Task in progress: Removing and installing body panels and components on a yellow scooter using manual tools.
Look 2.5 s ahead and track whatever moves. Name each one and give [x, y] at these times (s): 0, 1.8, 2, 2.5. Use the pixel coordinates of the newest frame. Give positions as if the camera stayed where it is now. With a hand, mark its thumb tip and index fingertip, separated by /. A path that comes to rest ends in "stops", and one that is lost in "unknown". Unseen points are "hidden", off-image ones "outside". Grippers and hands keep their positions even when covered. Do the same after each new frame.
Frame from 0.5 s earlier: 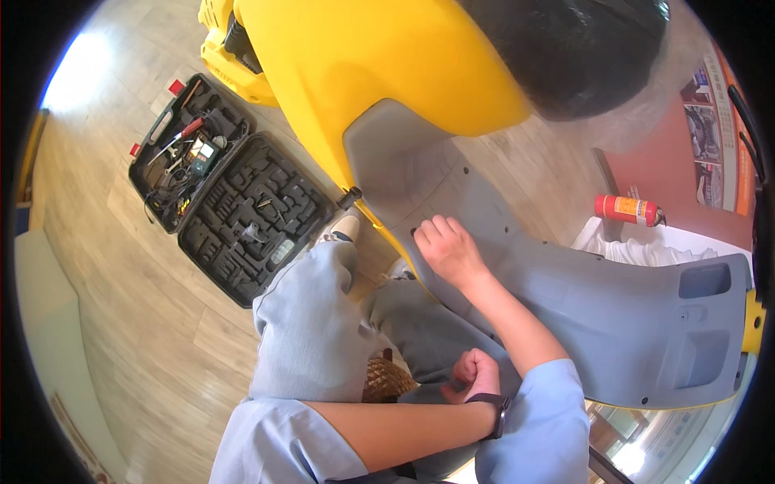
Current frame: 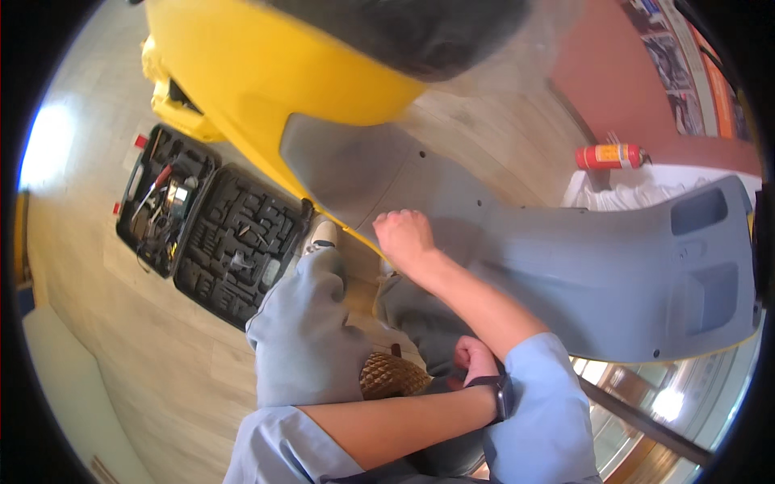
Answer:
left hand: [442, 374]/[459, 376] [458, 377]/[470, 382] [462, 377]/[476, 382] [462, 377]/[477, 381]
right hand: [384, 228]/[387, 230] [461, 273]/[460, 270] [458, 272]/[457, 267] [452, 274]/[456, 274]

